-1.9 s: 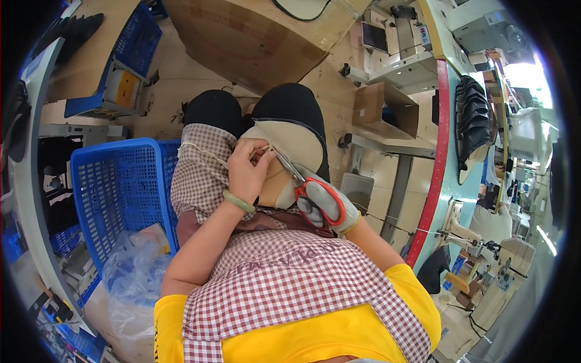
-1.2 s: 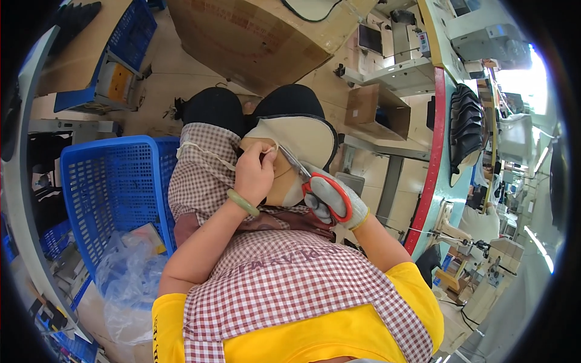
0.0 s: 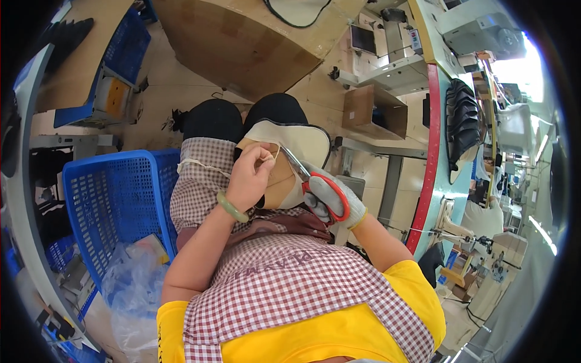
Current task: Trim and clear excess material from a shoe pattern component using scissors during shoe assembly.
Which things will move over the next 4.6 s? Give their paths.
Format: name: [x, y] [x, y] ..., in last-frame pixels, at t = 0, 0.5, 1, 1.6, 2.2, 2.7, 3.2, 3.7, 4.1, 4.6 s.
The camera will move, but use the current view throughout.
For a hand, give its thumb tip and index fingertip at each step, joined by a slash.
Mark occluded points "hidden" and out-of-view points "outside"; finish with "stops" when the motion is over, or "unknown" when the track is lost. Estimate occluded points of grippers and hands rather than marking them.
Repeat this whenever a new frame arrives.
red-handled scissors: [309, 178] [312, 175] [311, 168] [307, 159] [301, 157] [295, 164] [295, 172] [307, 194] [300, 163] [303, 196]
black shoe upper with cream and tan lining: [287, 158] [290, 162] [283, 165] [275, 163] [275, 165] [278, 165] [265, 146] [268, 148] [259, 138] [276, 150]
left hand: [271, 161]/[268, 163] [272, 167]/[269, 170] [255, 176]/[253, 179] [250, 194]/[249, 193] [259, 222]/[259, 219] [240, 145]/[250, 137] [235, 128]/[244, 123] [257, 147]/[260, 134] [250, 136]/[258, 130] [262, 146]/[269, 137]
right hand: [314, 179]/[302, 169] [319, 173]/[305, 172] [314, 167]/[308, 176] [312, 155]/[295, 156] [307, 147]/[297, 161] [303, 166]/[289, 152] [309, 175]/[283, 170] [322, 200]/[294, 175] [315, 169]/[292, 148] [319, 202]/[297, 181]

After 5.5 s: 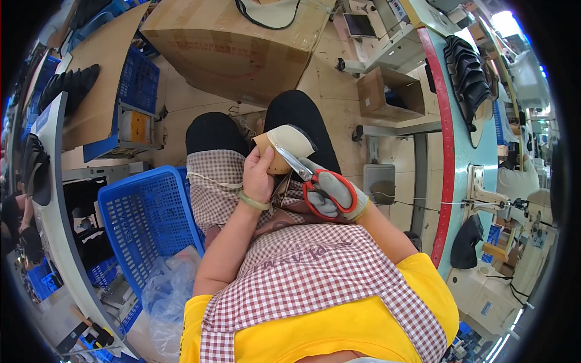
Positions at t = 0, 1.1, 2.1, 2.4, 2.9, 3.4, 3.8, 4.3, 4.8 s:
red-handled scissors: [310, 178] [302, 172] [296, 171] [290, 174] [294, 173] [301, 173] [302, 173] [303, 170] [313, 167]
black shoe upper with cream and tan lining: [283, 147] [274, 141] [269, 136] [270, 135] [272, 135] [282, 135] [283, 134] [289, 139] [278, 138]
left hand: [269, 148]/[275, 137] [259, 146]/[262, 133] [269, 163]/[268, 153] [256, 152]/[247, 154] [257, 147]/[257, 153] [263, 152]/[267, 156] [266, 154]/[269, 157] [283, 170]/[285, 172] [162, 154]/[158, 142]
right hand: [322, 175]/[302, 166] [317, 167]/[289, 162] [306, 170]/[287, 159] [286, 186]/[280, 162] [304, 175]/[287, 165] [317, 169]/[291, 165] [317, 164]/[298, 187] [314, 163]/[298, 172] [321, 174]/[305, 166]

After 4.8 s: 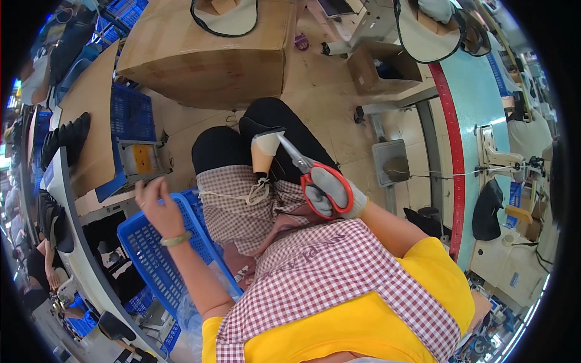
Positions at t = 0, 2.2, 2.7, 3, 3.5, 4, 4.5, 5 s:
red-handled scissors: [306, 168] [327, 64] [318, 74] [306, 99] [314, 105] [321, 104] [314, 85] [317, 66]
black shoe upper with cream and tan lining: [264, 147] [266, 144] [259, 131] [248, 109] [224, 17] [226, 18] [382, 8] [382, 8]
left hand: [161, 187]/[155, 177] [240, 136]/[252, 120] [229, 138]/[228, 136] [206, 93]/[200, 92] outside [213, 9]/outside [105, 202]/[100, 201] [144, 316]/[129, 332]
right hand: [314, 174]/[299, 168] [318, 107]/[310, 47] [303, 104]/[312, 64] [289, 114]/[302, 82] [300, 119]/[304, 99] [304, 118]/[310, 94] [302, 94]/[298, 81] [312, 70]/[311, 77]

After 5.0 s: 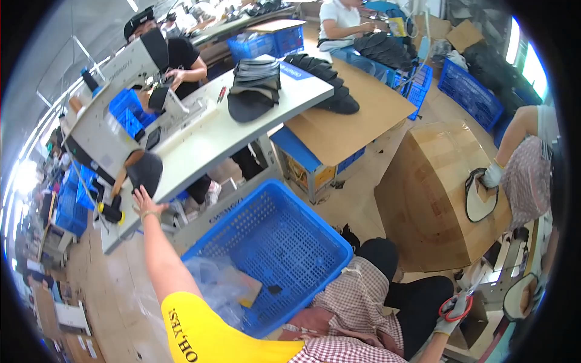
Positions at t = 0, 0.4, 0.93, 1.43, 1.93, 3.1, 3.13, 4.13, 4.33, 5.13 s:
red-handled scissors: [468, 293] [461, 285] [457, 293] [435, 317] [442, 326] [461, 295] [461, 293] [410, 336] [408, 333] [408, 329]
black shoe upper with cream and tan lining: [143, 172] [139, 178] [255, 192] [434, 297] [422, 310] [428, 304] [427, 303] [446, 301] [449, 302] [451, 300]
left hand: [165, 209]/[138, 187] [158, 201]/[151, 191] [232, 193]/[229, 182] [412, 313]/[417, 302] [399, 276]/[399, 271] [389, 312]/[392, 309] [388, 313]/[391, 309] [401, 303]/[406, 303] stops
right hand: [465, 292]/[460, 294] [458, 286]/[458, 283] [446, 290]/[447, 291] [422, 316]/[443, 307] [429, 327]/[446, 320] [449, 301]/[456, 293] [451, 297]/[458, 289] [415, 346]/[410, 325] [414, 341]/[406, 323] [419, 332]/[406, 319]

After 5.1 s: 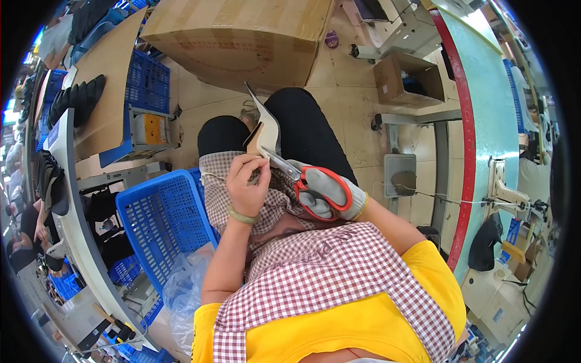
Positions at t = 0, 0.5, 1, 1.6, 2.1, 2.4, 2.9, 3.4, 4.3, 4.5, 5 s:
red-handled scissors: [300, 179] [306, 178] [315, 181] [311, 177] [315, 179] [310, 182] [311, 179] [318, 173] [321, 160] [321, 161] [321, 154]
black shoe upper with cream and tan lining: [264, 132] [273, 129] [272, 135] [273, 135] [280, 140] [270, 146] [276, 139] [282, 137] [284, 141] stops
left hand: [264, 164]/[263, 161] [272, 164]/[275, 160] [297, 175]/[299, 171] [301, 188]/[301, 186] [293, 207]/[292, 206] [268, 179]/[264, 173] [283, 157]/[281, 156] [290, 161]/[288, 160] [287, 148]/[291, 159] [289, 143]/[291, 157] [284, 148]/[292, 159]
right hand: [311, 174]/[293, 166] [318, 171]/[299, 166] [322, 179]/[310, 169] [319, 173]/[310, 163] [320, 180]/[315, 166] [314, 185]/[309, 170] [313, 185]/[312, 170] [318, 178]/[316, 164] [318, 171]/[316, 154] [321, 174]/[317, 151] [320, 150]/[319, 151]

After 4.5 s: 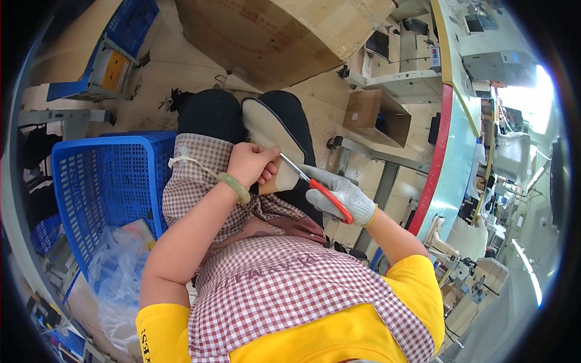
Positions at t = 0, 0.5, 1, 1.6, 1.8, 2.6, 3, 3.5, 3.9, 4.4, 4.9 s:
red-handled scissors: [309, 181] [314, 175] [317, 172] [311, 171] [310, 168] [287, 161] [307, 186] [313, 187] [318, 164] [307, 192] [302, 185]
black shoe upper with cream and tan lining: [273, 144] [275, 146] [274, 148] [277, 152] [277, 151] [276, 149] [300, 151] [291, 155] [292, 159] stops
left hand: [277, 148]/[274, 163] [273, 153]/[276, 166] [277, 155]/[279, 167] [281, 164]/[278, 174] [283, 168]/[279, 177] [292, 190]/[283, 195] [283, 197]/[277, 195] [282, 154]/[274, 134] [274, 143]/[275, 145] [271, 157]/[272, 158] [273, 167]/[274, 167]
right hand: [308, 194]/[304, 168] [321, 174]/[306, 168] [328, 162]/[311, 170] [317, 169]/[308, 175] [314, 169]/[307, 172] [287, 168]/[287, 168] [304, 197]/[307, 173] [331, 187]/[308, 202] [328, 162]/[307, 169] [320, 195]/[301, 176] [309, 190]/[298, 170]

